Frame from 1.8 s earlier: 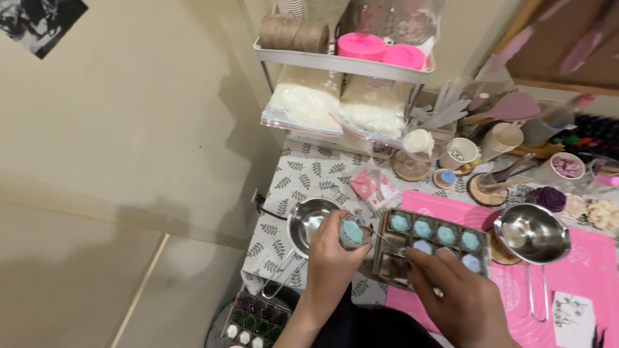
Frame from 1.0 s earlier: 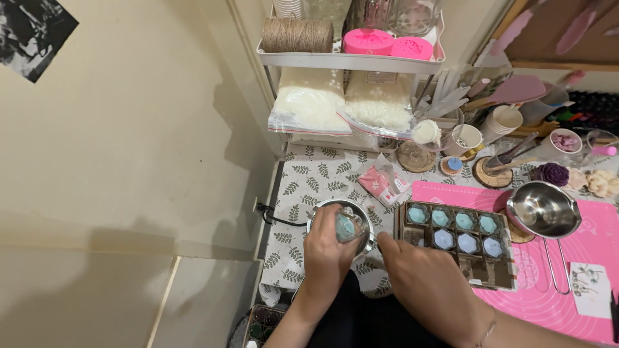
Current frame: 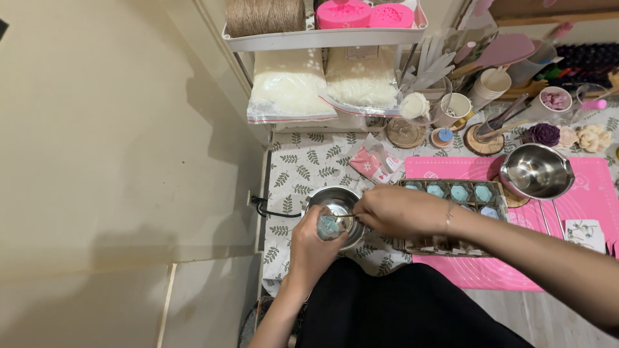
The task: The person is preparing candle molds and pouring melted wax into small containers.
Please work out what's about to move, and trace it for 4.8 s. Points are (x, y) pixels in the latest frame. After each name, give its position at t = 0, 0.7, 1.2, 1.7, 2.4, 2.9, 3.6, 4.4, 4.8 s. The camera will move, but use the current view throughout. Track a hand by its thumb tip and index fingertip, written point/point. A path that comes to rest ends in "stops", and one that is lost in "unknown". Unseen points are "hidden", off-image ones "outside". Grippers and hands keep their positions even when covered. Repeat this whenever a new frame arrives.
small hexagonal glass jar: (330, 226) (324, 221) (325, 219) (326, 220) (307, 220) (315, 228) (323, 226) (320, 230) (327, 231)
thin metal spoon: (350, 216) (343, 212) (346, 213) (349, 215) (339, 220) (347, 226) (338, 228) (355, 226) (343, 233)
teal wax piece: (328, 226) (323, 220) (324, 217) (327, 217) (339, 218) (346, 219) stops
left hand: (345, 228)/(330, 210) (335, 231)/(325, 207) (339, 230)/(328, 207) (339, 233)/(330, 214) (320, 229)/(309, 206) (329, 238)/(319, 216) (333, 233)/(314, 214) (332, 238)/(317, 216) (341, 240)/(329, 220)
right hand: (361, 217)/(371, 223) (356, 215)/(352, 218) (356, 216)/(352, 219) (358, 217)/(352, 220) (356, 230)/(348, 220) (363, 234)/(357, 223) (352, 243)/(346, 234) (366, 236)/(362, 228) (359, 248)/(350, 234)

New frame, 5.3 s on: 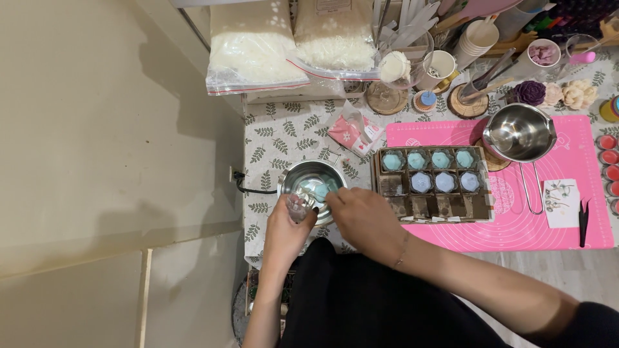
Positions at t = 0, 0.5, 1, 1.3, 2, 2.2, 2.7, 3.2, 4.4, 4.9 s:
small hexagonal glass jar: (300, 206) (303, 206) (301, 204) (298, 207) (303, 207) (297, 209) (298, 215) (299, 207) (288, 215) (390, 204)
thin metal spoon: (322, 202) (318, 207) (323, 199) (335, 196) (323, 207) (322, 204) (350, 204) (326, 208) (360, 207) (469, 189)
left hand: (313, 210)/(301, 201) (316, 212)/(296, 190) (313, 209)/(293, 195) (312, 216)/(292, 191) (319, 214)/(304, 196) (314, 214)/(299, 195) (312, 225)/(297, 196) (309, 213)/(287, 192) (305, 222)/(282, 197) (396, 214)/(389, 186)
right hand: (335, 210)/(334, 204) (328, 218)/(330, 214) (337, 209)/(336, 205) (344, 202)/(343, 200) (333, 217)/(333, 210) (337, 215)/(335, 204) (357, 205)/(355, 197) (337, 218)/(331, 209) (367, 221)/(363, 205) (474, 210)/(480, 193)

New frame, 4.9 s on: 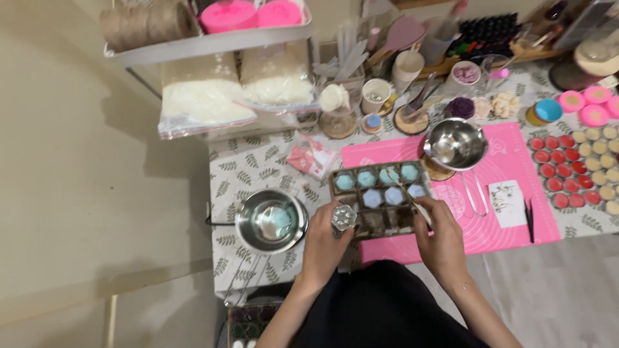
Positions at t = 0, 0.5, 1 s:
small hexagonal glass jar: (342, 218) (356, 199) hidden
thin metal spoon: (409, 196) (442, 188) (453, 182)
left hand: (349, 228)/(339, 202) (365, 198)/(345, 180) (353, 187)/(332, 165)
right hand: (417, 215)/(419, 199) (450, 204)/(447, 189) (460, 192)/(457, 179)

